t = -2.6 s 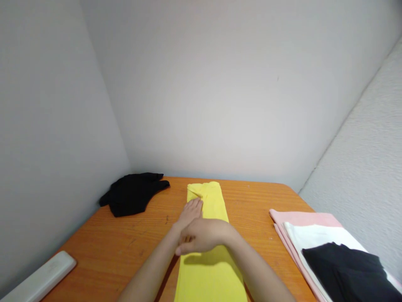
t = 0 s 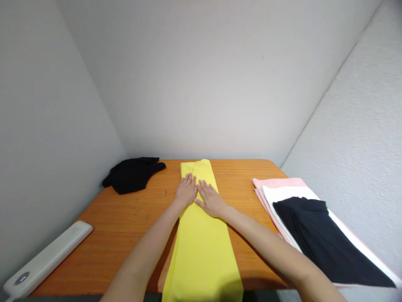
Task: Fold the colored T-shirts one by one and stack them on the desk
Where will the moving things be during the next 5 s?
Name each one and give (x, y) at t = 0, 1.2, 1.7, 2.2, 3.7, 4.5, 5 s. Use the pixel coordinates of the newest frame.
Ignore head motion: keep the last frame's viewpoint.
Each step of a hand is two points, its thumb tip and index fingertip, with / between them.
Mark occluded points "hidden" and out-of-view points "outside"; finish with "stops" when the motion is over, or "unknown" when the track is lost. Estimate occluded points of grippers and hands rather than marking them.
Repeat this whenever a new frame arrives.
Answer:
yellow T-shirt: (201, 225) (200, 241) (203, 269) outside (195, 237) (199, 245) (201, 247)
left hand: (196, 186)/(195, 177) outside unknown
right hand: (195, 199)/(197, 185) outside/(238, 296) unknown

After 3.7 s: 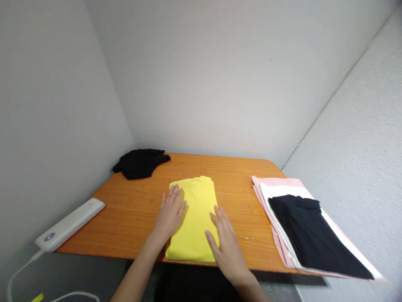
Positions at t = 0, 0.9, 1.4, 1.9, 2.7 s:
yellow T-shirt: (193, 218) (196, 225) (194, 225) (226, 218) (311, 225)
left hand: (183, 204)/(183, 194) (176, 252)/(167, 257) unknown
right hand: (211, 234)/(211, 217) (231, 257)/(235, 264) (221, 249)/(228, 246) (265, 248)/(268, 252) (362, 261)/(362, 258)

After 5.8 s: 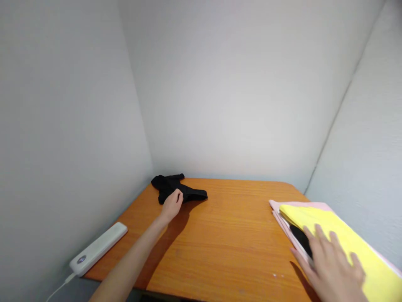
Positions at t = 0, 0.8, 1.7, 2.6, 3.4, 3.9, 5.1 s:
black T-shirt with white logo: (175, 188) (199, 229) (231, 196) (251, 206) (219, 217) (220, 224) (218, 217)
left hand: (182, 194)/(183, 199) (189, 235)/(185, 233) (143, 101)/(128, 95) (164, 115)/(152, 116) (202, 187)/(198, 182) (203, 187)/(198, 182) (185, 200)/(179, 203)

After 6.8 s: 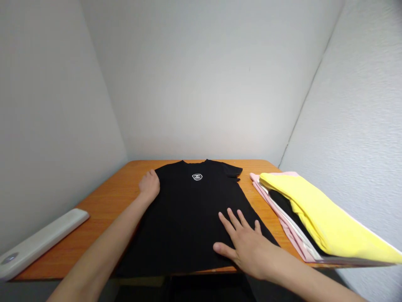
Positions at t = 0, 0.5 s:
left hand: (158, 177)/(155, 172) (177, 183)/(171, 176)
right hand: (213, 240)/(219, 211) (214, 187)/(222, 177)

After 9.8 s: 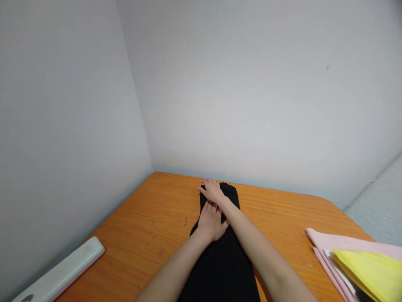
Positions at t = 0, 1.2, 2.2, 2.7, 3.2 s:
left hand: (231, 220)/(222, 202) (227, 217)/(220, 200) (218, 204)/(214, 190) (205, 250)/(209, 229) (218, 236)/(223, 223)
right hand: (200, 188)/(203, 185) (214, 191)/(218, 185) (222, 206)/(228, 191) (224, 274)/(221, 236) outside/(210, 257)

